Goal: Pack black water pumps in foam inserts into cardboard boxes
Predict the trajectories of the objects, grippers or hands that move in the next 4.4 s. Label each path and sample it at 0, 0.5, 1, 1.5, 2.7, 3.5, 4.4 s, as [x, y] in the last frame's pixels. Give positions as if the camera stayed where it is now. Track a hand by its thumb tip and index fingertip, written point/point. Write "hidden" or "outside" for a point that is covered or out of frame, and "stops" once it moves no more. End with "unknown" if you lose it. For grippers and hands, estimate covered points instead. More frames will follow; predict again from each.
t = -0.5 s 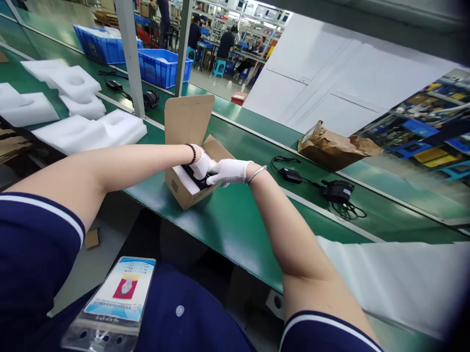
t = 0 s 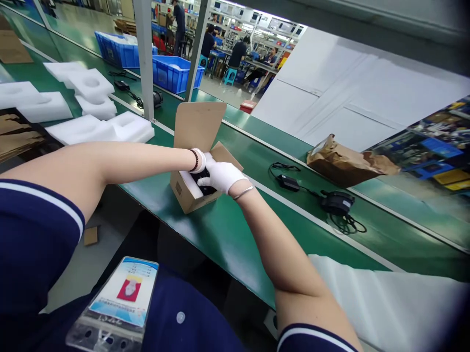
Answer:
brown cardboard box with printed lid: [198, 176] [203, 172] [202, 169] [201, 172] [200, 165] [196, 166] [195, 162]
left hand: [202, 169]/[207, 168] [205, 203]/[206, 174] [197, 184]/[207, 169] [195, 169]/[186, 150] [191, 183]/[191, 169] [191, 195]/[185, 175] [195, 189]/[185, 174]
right hand: [202, 183]/[204, 166] [204, 181]/[201, 175] [213, 150]/[214, 149] [217, 176]/[218, 165] [206, 185]/[211, 180] [192, 187]/[196, 192] [199, 181]/[198, 177]

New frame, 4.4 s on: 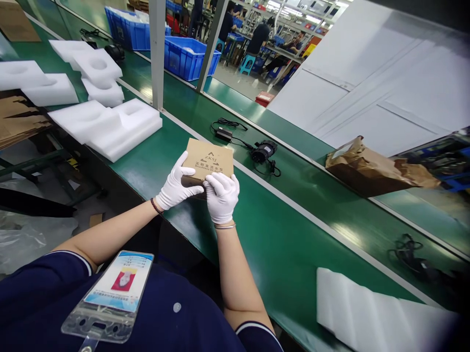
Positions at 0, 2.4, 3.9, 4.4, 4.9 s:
brown cardboard box with printed lid: [208, 166] [392, 188] stops
stack of white foam inserts: [378, 315] [378, 315] [406, 329] [406, 293] [354, 286]
left hand: [203, 191]/[192, 173] outside unknown
right hand: [207, 183]/[206, 178] outside outside outside [361, 335]/[352, 319]

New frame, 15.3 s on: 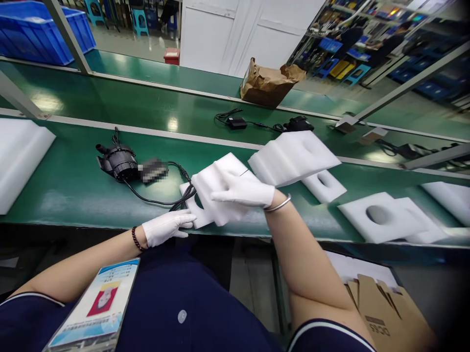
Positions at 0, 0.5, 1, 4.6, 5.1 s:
short stack of white foam inserts: [219, 188] [223, 190] [222, 202] hidden [326, 211]
brown folding cardboard box: hidden hidden hidden [379, 283] [171, 180]
left hand: [198, 218]/[202, 214] [199, 202]/[202, 194] [212, 206]/[213, 206] outside/[275, 220] unknown

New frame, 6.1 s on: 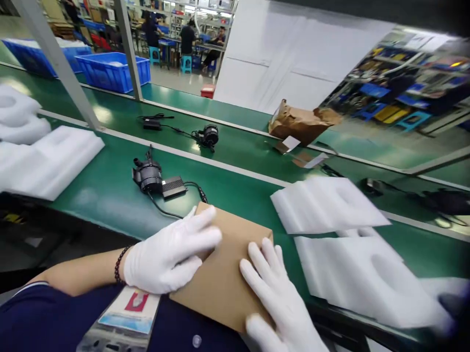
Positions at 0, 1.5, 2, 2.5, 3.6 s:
brown folding cardboard box: [224, 266] [245, 146] [219, 144] [203, 143] [203, 143]
left hand: [196, 273]/[219, 252] [209, 131]/[211, 133] unknown

